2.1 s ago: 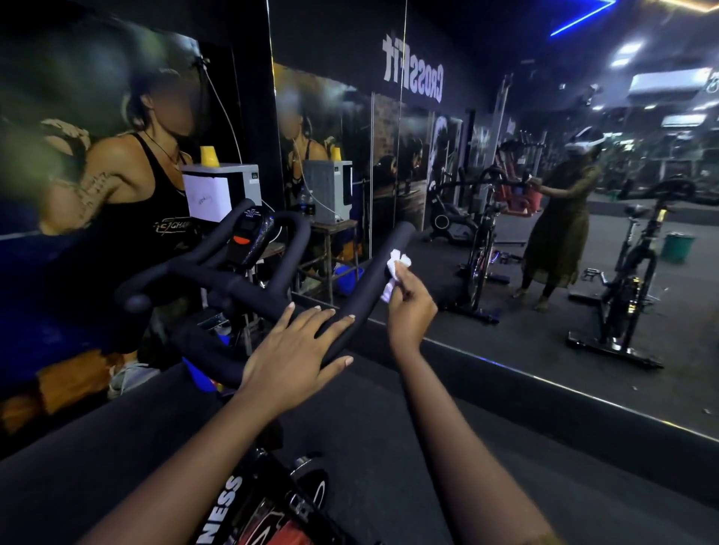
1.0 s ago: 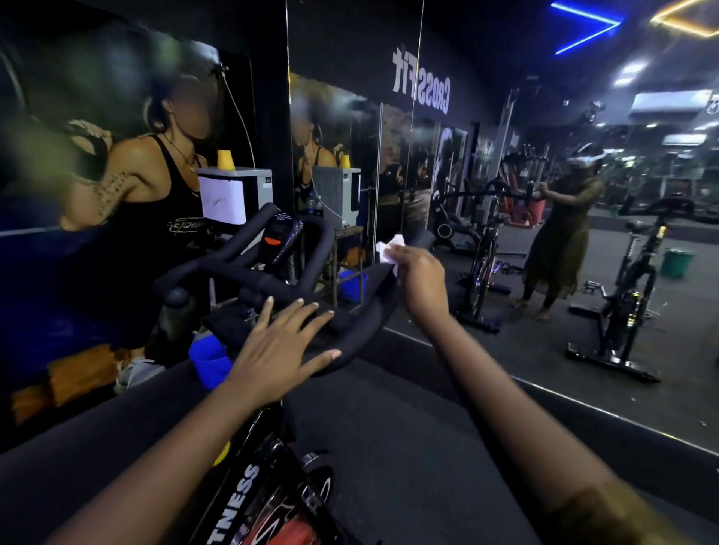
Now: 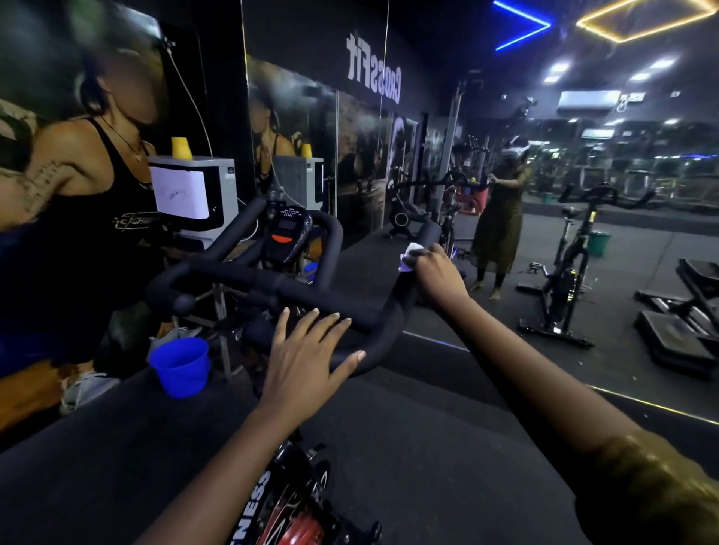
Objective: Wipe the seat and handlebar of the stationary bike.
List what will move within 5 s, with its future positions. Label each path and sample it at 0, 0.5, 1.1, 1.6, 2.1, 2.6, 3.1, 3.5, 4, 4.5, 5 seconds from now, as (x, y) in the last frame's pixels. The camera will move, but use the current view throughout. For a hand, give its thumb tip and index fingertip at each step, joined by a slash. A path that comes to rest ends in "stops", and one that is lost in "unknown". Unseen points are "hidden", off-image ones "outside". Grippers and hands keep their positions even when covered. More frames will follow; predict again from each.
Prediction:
crumpled white wipe: (410, 256) (332, 280) (343, 302) (357, 313) (352, 301) (352, 249) (327, 278) (332, 221) (342, 219) (339, 258) (342, 254)
left hand: (355, 349)/(338, 327) (327, 338)/(311, 322) (324, 344)/(317, 317) (325, 345)/(319, 318) (325, 345)/(321, 318) (361, 311)/(339, 276) (368, 314)/(344, 278) (367, 313)/(345, 280) (358, 313)/(344, 282) (368, 311)/(344, 283) (354, 315)/(339, 283)
right hand: (408, 267)/(406, 268) (343, 284)/(329, 282) (359, 304)/(343, 306) (368, 315)/(354, 318) (373, 303)/(347, 302) (365, 249)/(347, 245) (337, 284)/(324, 281) (344, 233)/(334, 232) (356, 229)/(340, 219) (357, 261)/(341, 250) (357, 248)/(341, 239)

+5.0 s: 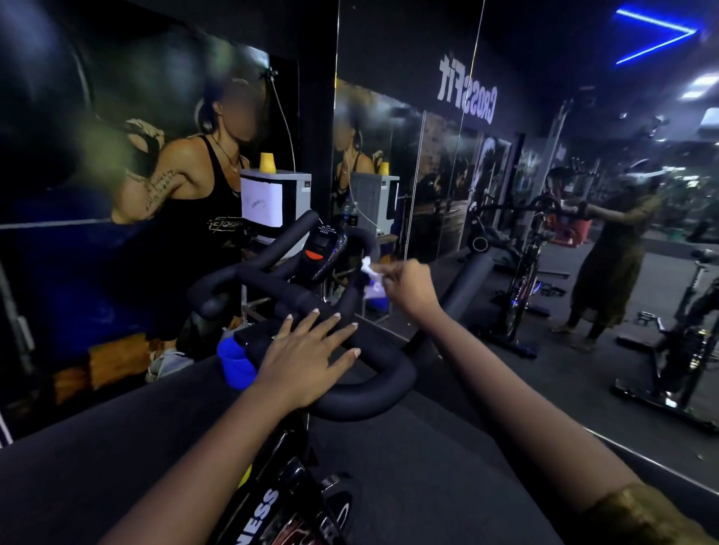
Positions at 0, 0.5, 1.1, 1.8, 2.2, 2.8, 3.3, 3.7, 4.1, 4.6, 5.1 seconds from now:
crumpled white wipe: (372, 279) (346, 291) (392, 346) (407, 378) (367, 432) outside hidden hidden hidden outside outside
left hand: (357, 351)/(359, 311) (356, 352)/(360, 311) (338, 371)/(334, 359) (337, 372)/(340, 353) (308, 418)/(324, 359) outside unknown
right hand: (389, 274)/(374, 262) (351, 310)/(345, 309) (411, 351)/(393, 351) (403, 426)/(395, 381) (370, 465)/(357, 440) outside unknown

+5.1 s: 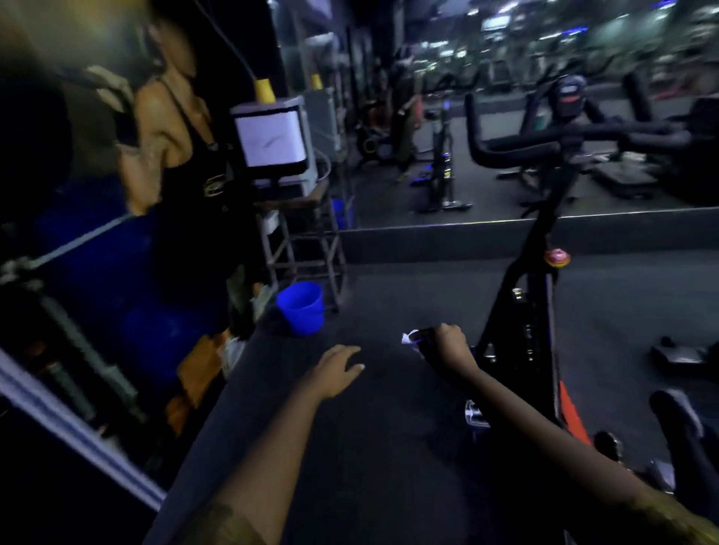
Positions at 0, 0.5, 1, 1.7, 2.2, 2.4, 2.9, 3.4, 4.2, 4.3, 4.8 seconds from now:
crumpled white wipe: (411, 339) (464, 233) (476, 156) (527, 128) (508, 129) (536, 125) (515, 123) (506, 130) (522, 117) (519, 118) (534, 88)
left hand: (361, 366)/(356, 348) (414, 246)/(419, 236) (442, 186)/(450, 179) (482, 154)/(479, 136) (482, 157)/(478, 137) (482, 156)/(479, 136) (480, 143)/(484, 128) (487, 136)/(499, 121) stops
right hand: (418, 343)/(413, 334) (465, 234)/(465, 229) (478, 167)/(477, 157) (528, 133)/(526, 135) (510, 136)/(507, 134) (539, 128)/(534, 129) (519, 130)/(515, 126) (512, 135)/(503, 133) (513, 124)/(520, 133) (512, 120)/(518, 129) (534, 93)/(536, 96)

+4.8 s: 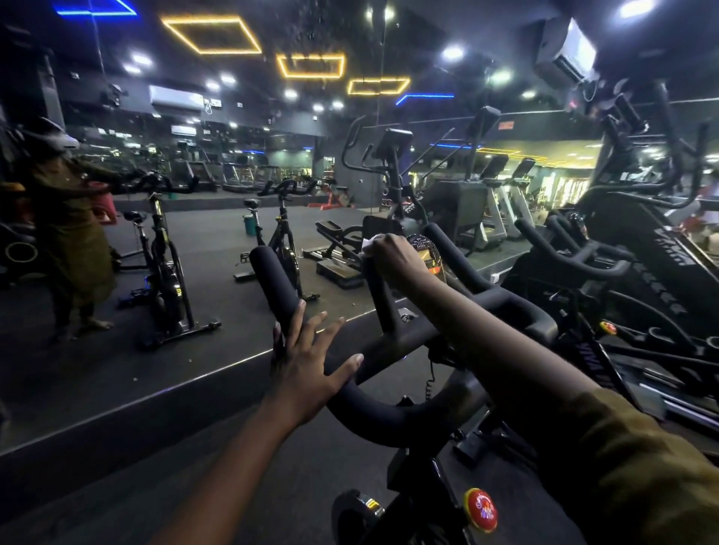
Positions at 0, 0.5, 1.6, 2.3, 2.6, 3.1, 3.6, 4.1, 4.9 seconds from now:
crumpled white wipe: (368, 244) (371, 257) (389, 314) (272, 263) (313, 326) (284, 282) (273, 259) (309, 328) (349, 314)
left hand: (357, 357)/(344, 310) (356, 357)/(344, 313) (357, 359)/(332, 298) (353, 371)/(283, 326) (351, 384)/(281, 325) (340, 339)/(279, 327) (347, 332)/(285, 327) (346, 333)/(290, 326) (359, 369)/(306, 328)
right hand: (372, 252)/(372, 256) (376, 281)/(366, 280) (392, 324)/(390, 326) (292, 275)/(274, 270) (335, 329)/(316, 327) (309, 292)/(288, 287) (295, 268)/(276, 262) (324, 310)/(305, 317) (377, 316)/(357, 312)

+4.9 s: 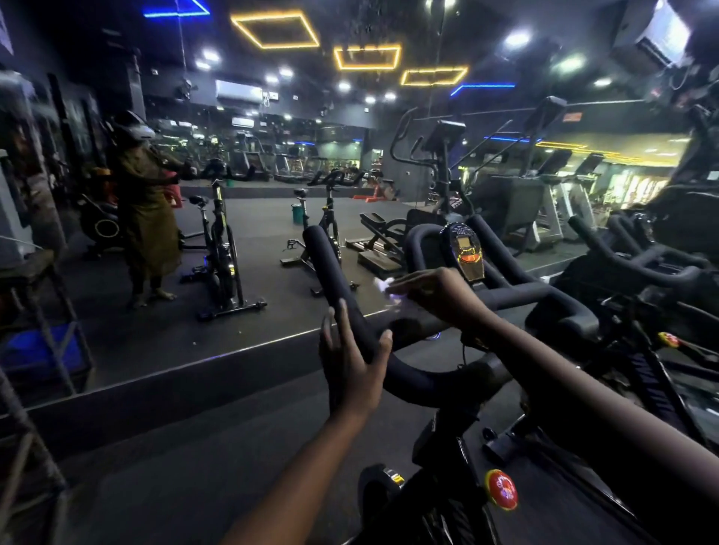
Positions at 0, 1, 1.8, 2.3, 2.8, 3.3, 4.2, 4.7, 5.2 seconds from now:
crumpled white wipe: (388, 290) (502, 364) (533, 394) (433, 393) (457, 367) (508, 343) (516, 336) (365, 312) (378, 344)
left hand: (394, 334)/(348, 298) (396, 376)/(406, 333) (398, 389)/(411, 345) (397, 386)/(410, 347) (393, 384)/(411, 348) (460, 416)/(466, 377) (474, 419)/(463, 365) (462, 445)/(447, 374) (448, 408)/(422, 361)
right hand: (414, 293)/(395, 288) (500, 383)/(502, 361) (525, 393)/(537, 383) (416, 414)/(429, 384) (428, 390)/(434, 372) (527, 369)/(515, 344) (524, 348)/(509, 322) (402, 307)/(372, 302) (402, 342)/(379, 346)

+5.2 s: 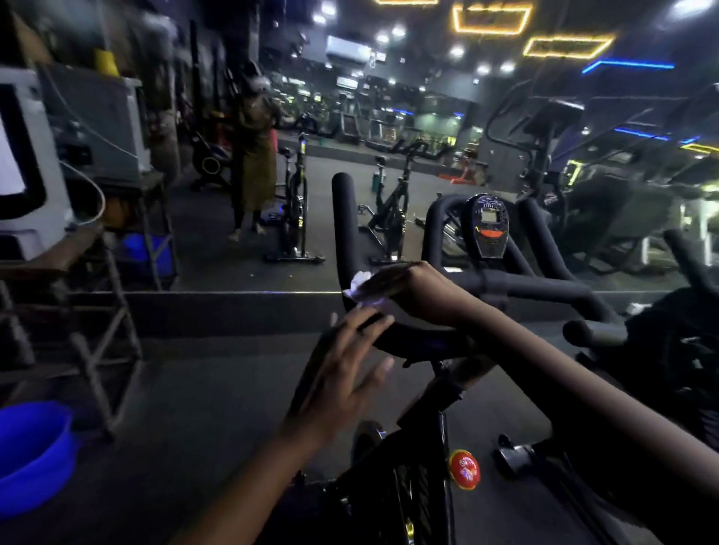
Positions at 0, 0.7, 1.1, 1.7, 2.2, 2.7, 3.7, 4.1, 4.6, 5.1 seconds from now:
crumpled white wipe: (359, 287) (349, 239) (353, 194) (367, 201) (360, 230) (330, 175) (346, 174) (353, 183) (362, 256) (354, 224)
left hand: (391, 350)/(387, 307) (399, 288)/(345, 259) (394, 285)/(342, 258) (383, 261)/(339, 230) (384, 264)/(339, 232) (380, 268)/(339, 232) (384, 264)/(342, 231) (383, 261)/(341, 232) (383, 254)/(341, 236) (377, 263)/(339, 235)
right hand: (382, 291)/(359, 289) (357, 247)/(345, 239) (371, 201)/(351, 191) (382, 211)/(367, 199) (369, 243)/(360, 232) (333, 182)/(332, 183) (366, 174)/(349, 167) (361, 194)/(355, 185) (384, 262)/(366, 257) (369, 237)/(354, 225)

